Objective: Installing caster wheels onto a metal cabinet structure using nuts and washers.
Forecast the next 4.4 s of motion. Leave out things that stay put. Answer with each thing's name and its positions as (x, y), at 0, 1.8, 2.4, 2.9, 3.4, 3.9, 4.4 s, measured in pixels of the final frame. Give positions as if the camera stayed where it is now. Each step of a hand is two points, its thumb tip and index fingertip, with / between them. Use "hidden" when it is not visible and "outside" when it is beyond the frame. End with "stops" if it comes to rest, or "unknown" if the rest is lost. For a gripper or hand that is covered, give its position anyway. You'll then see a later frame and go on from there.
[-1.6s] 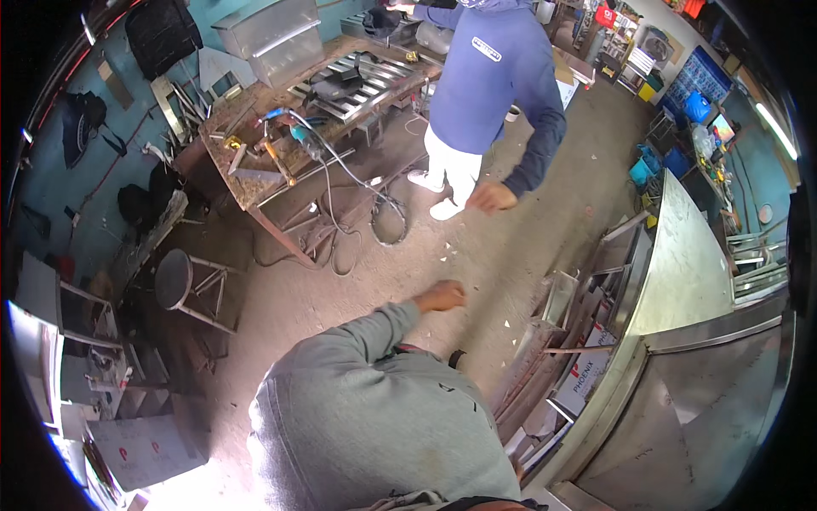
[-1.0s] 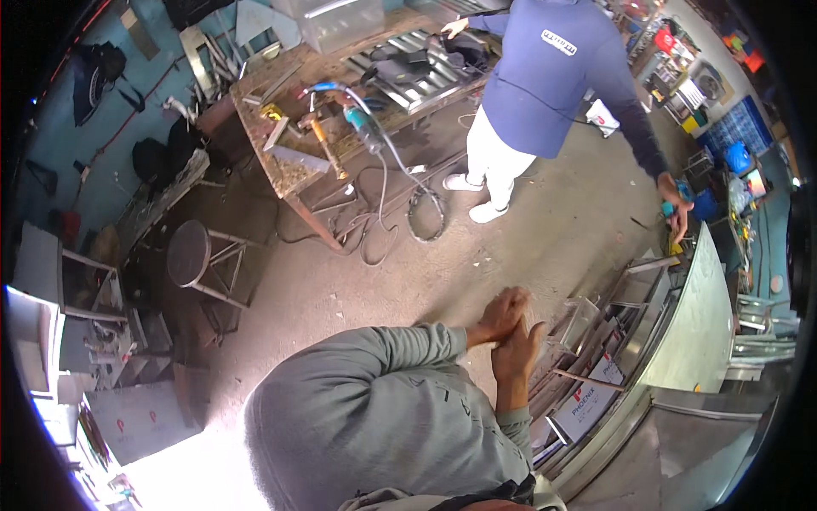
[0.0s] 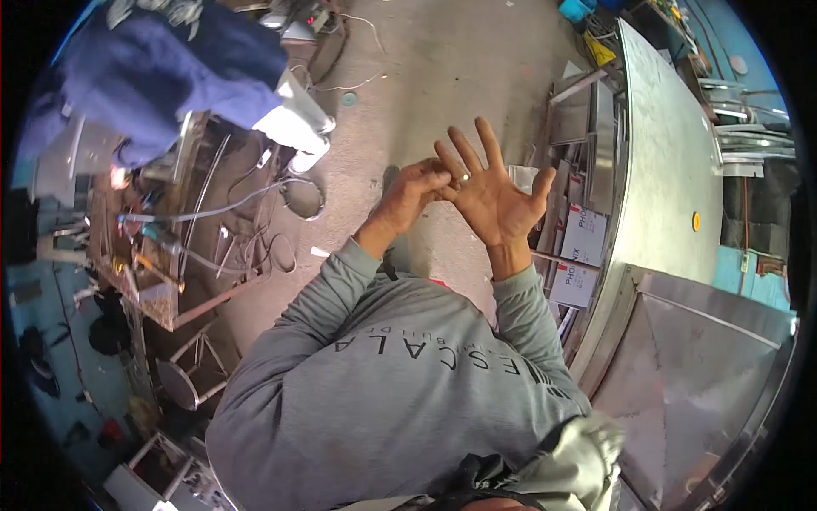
left hand: (445, 168)/(459, 166) outside outside outside outside outside unknown
right hand: (562, 164)/(480, 116) outside outside outside outside outside unknown

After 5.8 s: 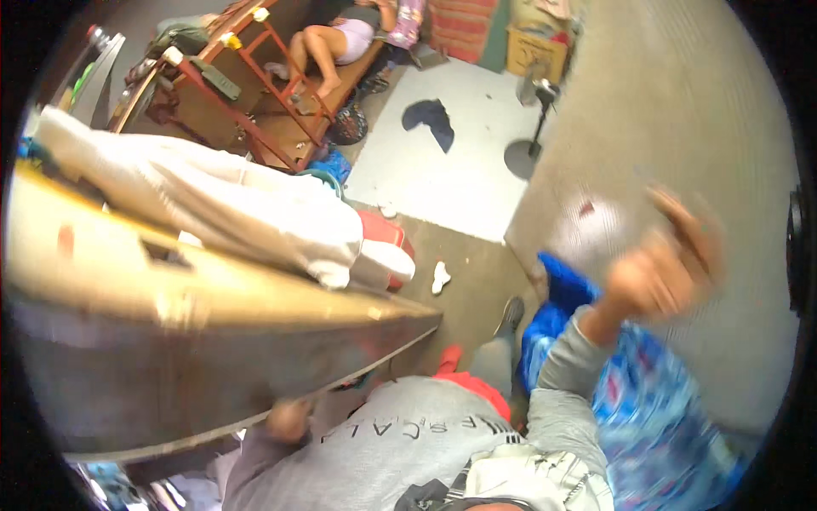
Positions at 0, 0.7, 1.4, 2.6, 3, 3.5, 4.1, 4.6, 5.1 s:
left hand: (323, 399)/(224, 374) (431, 332)/(436, 345) (362, 151)/(364, 159) (368, 121)/(370, 124) (373, 126)/(377, 131) (394, 146)/(397, 152) (495, 209)/(496, 216) (528, 215)/(531, 214) (609, 178)/(608, 184)
right hand: (656, 232)/(673, 217) (613, 127)/(618, 121) (554, 143)/(563, 141) (498, 112)/(496, 117) (493, 103)/(492, 106) (406, 0)/outside (364, 30)/(341, 34) (421, 103)/(419, 117) (410, 150)/(403, 165)

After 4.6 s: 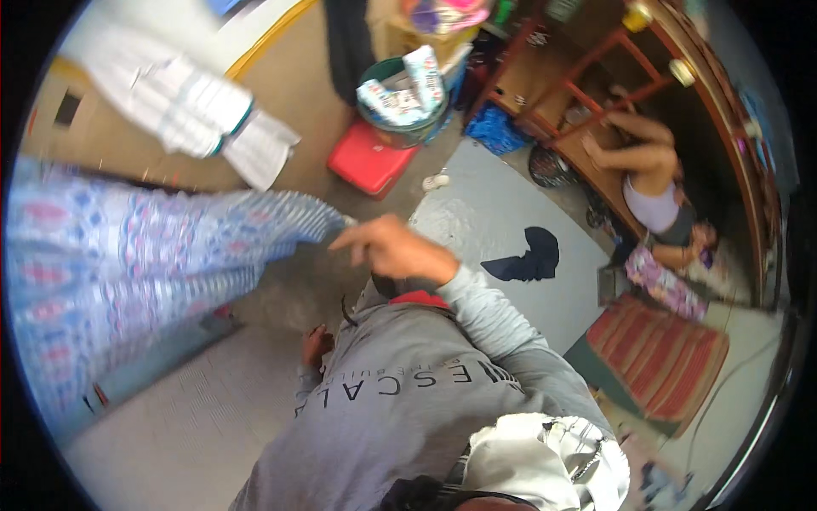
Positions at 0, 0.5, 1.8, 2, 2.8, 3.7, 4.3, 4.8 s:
blue patterned curtain: (140, 262) (140, 262) (102, 376) (104, 405) hidden hidden hidden hidden
left hand: (326, 325)/(329, 328) (351, 421)/(351, 417) (221, 437)/(218, 440) (206, 424)/(202, 428) (166, 198)/(170, 195) (145, 116)/(148, 116) (141, 13)/(143, 14) outside
right hand: (376, 253)/(334, 244) (325, 220)/(311, 208) (121, 433)/(106, 425) (151, 400)/(156, 404) (114, 124)/(114, 124) (171, 9)/(168, 8) outside/(138, 1) outside

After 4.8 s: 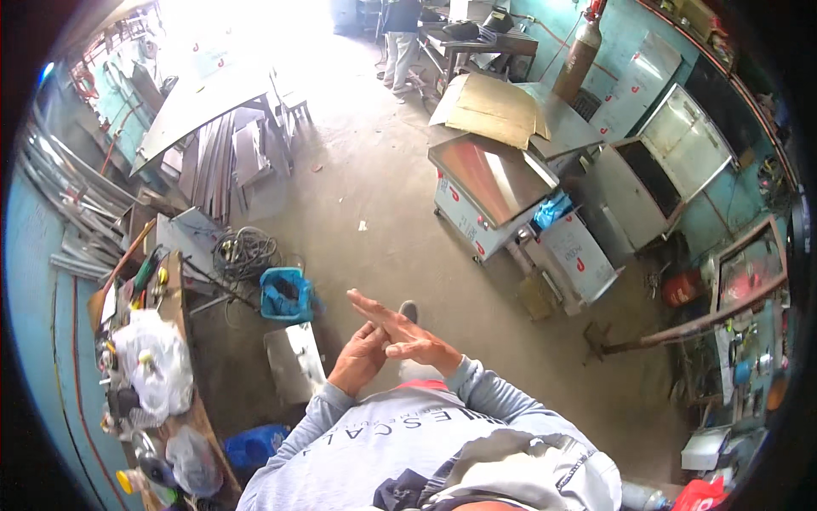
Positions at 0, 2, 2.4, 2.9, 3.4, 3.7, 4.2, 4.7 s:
white plastic bag: (154, 364) (154, 364) (154, 364) (154, 364) (154, 364) (154, 364) (153, 354) (173, 358)
left hand: (377, 322)/(389, 312) (335, 23)/(335, 27) (315, 40)/(318, 43) (325, 54)/(323, 58) (331, 90)/(331, 96) (316, 135)/(317, 143) (233, 249)/(234, 257) (167, 359)/(165, 379)
right hand: (394, 351)/(356, 291) (362, 38)/(367, 39) (342, 55)/(345, 58) (315, 75)/(313, 79) (305, 118)/(305, 122) (275, 165)/(275, 164) (152, 306)/(142, 315) (158, 322)/(148, 316)

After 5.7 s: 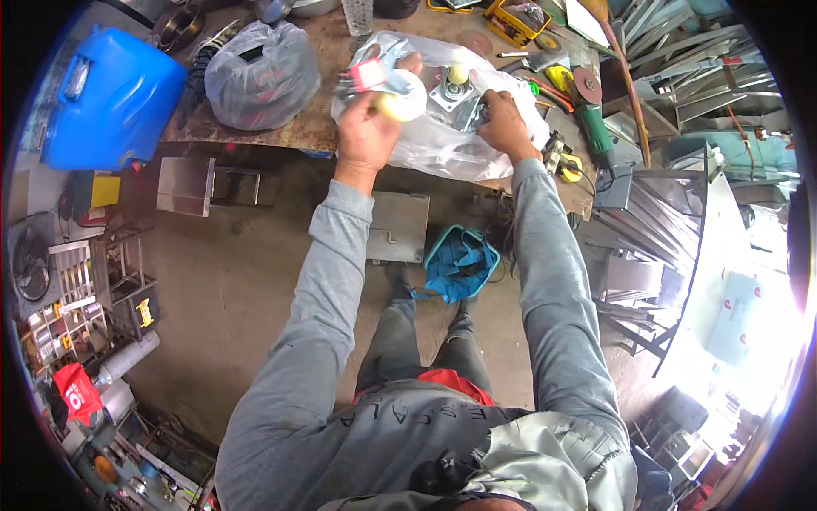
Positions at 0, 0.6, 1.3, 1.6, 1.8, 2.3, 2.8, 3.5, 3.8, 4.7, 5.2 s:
cream caster wheel with metal plate: (383, 87) (338, 149) (278, 227) (299, 249) (346, 278) (603, 379) (662, 353) (692, 318) (703, 317) (721, 309) (721, 309)
cream caster wheel with metal plate: (470, 112) (400, 109) (327, 202) (352, 232) (397, 267) (615, 408) (661, 384) (691, 339) (702, 335) (713, 334) (713, 334)
cream caster wheel with metal plate: (454, 83) (454, 83) (445, 83) (536, 86) (619, 193) (595, 434) (644, 441) (693, 367) (705, 351) (718, 348) (718, 348)
left hand: (384, 99)/(393, 70) (282, 136)/(348, 80) (259, 207)/(299, 165) (278, 235)/(318, 194) (333, 259)/(371, 221) (628, 388)/(631, 394) (680, 370)/(676, 379) (706, 334)/(701, 336) (718, 330)/(711, 329) (668, 391)/(664, 384) (599, 403)/(594, 395)
right hand: (478, 122)/(486, 93) (420, 146)/(414, 77) (444, 69)/(455, 73) (585, 98)/(570, 96) (658, 219)/(643, 184) (598, 439)/(599, 429) (644, 443)/(644, 440) (695, 364)/(694, 365) (706, 348)/(705, 349) (685, 410)/(682, 387) (655, 348)/(653, 336)

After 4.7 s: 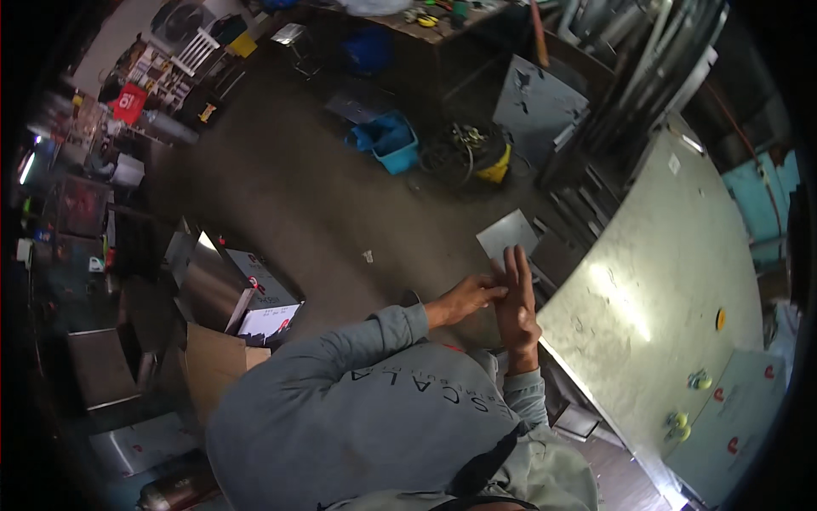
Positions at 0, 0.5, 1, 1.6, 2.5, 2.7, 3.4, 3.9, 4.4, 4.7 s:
white plastic bag: (377, 5) (377, 5) (377, 5) (394, 0) (403, 11) outside outside outside outside hidden
cream caster wheel with metal plate: hidden hidden hidden hidden (355, 11) (364, 13) (359, 89) (407, 278) (538, 423) (544, 480)
left hand: (506, 285)/(509, 288) (360, 150)/(365, 151) (322, 46)/(325, 47) (362, 3)/outside (382, 3)/(384, 1) outside (354, 65)/(366, 79) (443, 254)/(428, 275) (570, 414)/(551, 426) (575, 473)/(559, 479)
right hand: (524, 312)/(524, 245) (473, 150)/(480, 147) outside outside (363, 6)/(361, 12) (370, 9)/(370, 15) (357, 101)/(372, 93) (402, 307)/(421, 306) (421, 452)/(442, 458) (432, 501)/(450, 506)

